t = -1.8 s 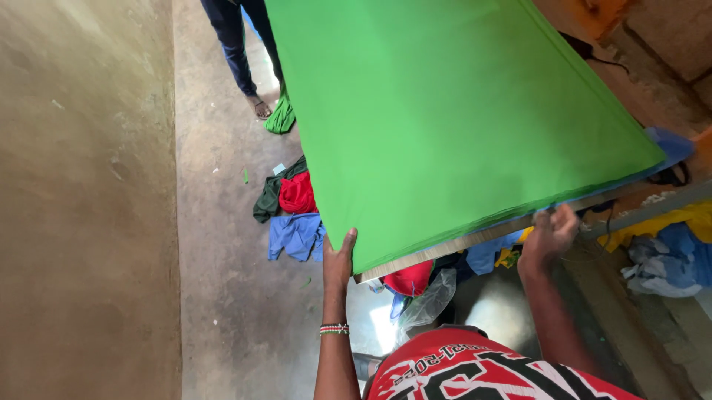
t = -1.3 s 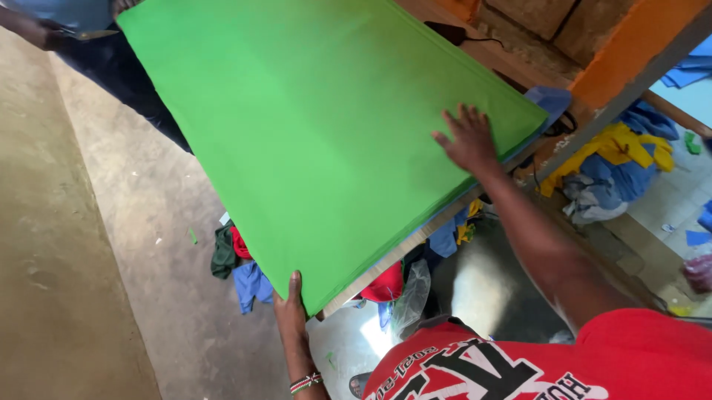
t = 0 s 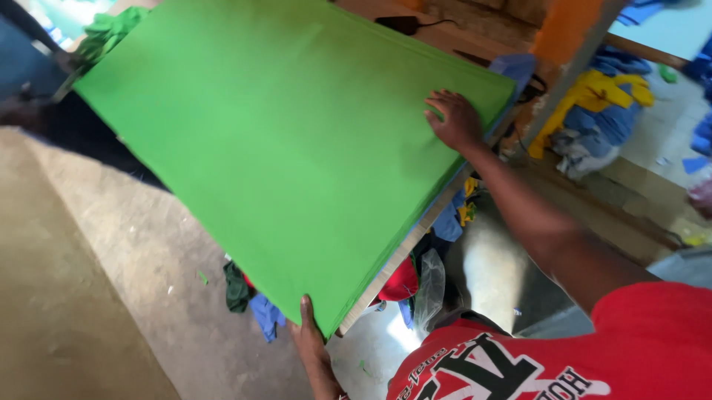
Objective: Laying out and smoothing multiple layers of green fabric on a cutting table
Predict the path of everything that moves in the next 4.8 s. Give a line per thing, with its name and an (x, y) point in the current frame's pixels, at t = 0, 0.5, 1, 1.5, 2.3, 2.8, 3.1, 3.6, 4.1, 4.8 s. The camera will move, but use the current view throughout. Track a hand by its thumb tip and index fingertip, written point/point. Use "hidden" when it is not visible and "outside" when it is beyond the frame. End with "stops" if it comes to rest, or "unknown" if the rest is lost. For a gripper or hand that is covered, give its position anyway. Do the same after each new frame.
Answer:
right hand: (427, 112)/(426, 100) (431, 108)/(430, 99) (436, 106)/(432, 97) (435, 107)/(432, 98) (434, 107)/(431, 97) (435, 106)/(432, 99) (435, 106)/(431, 98) (437, 105)/(432, 98) (438, 104)/(432, 98) (444, 98)/(436, 92)

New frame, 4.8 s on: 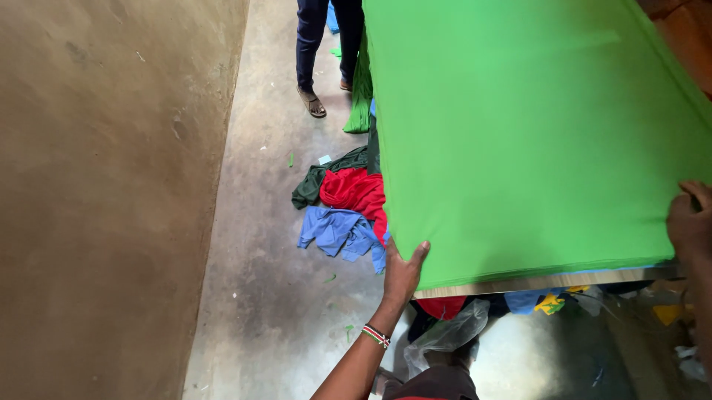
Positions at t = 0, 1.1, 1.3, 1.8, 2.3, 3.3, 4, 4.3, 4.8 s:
long green fabric sheet: (359, 100) (359, 100) (359, 100) (359, 100) (359, 100) (359, 100) (359, 100) (359, 100) (313, 214)
left hand: (425, 242)/(402, 227) (428, 242)/(405, 226) (426, 241)/(408, 226) (360, 271)/(379, 269) (336, 342)/(339, 339) (293, 354)/(292, 354) (261, 314)/(269, 317) (119, 253)/(186, 219) (289, 317)/(288, 316)
right hand: (684, 194)/(679, 182) (692, 195)/(689, 182) (692, 193)/(688, 183) (683, 261)/(711, 258) (447, 336)/(442, 337) (421, 353)/(415, 352) (337, 325)/(330, 325) (412, 165)/(379, 145) (300, 299)/(299, 293)

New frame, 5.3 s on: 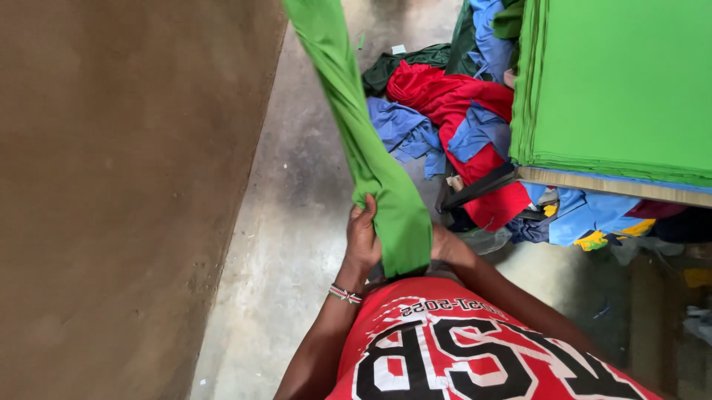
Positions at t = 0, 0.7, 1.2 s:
long green fabric sheet: (362, 139) (399, 146) (472, 152)
left hand: (371, 196)/(380, 190) (351, 198)/(362, 196) (353, 212)/(355, 206)
right hand: (409, 193)/(397, 196) (447, 261)/(442, 250) (570, 251)/(574, 243)

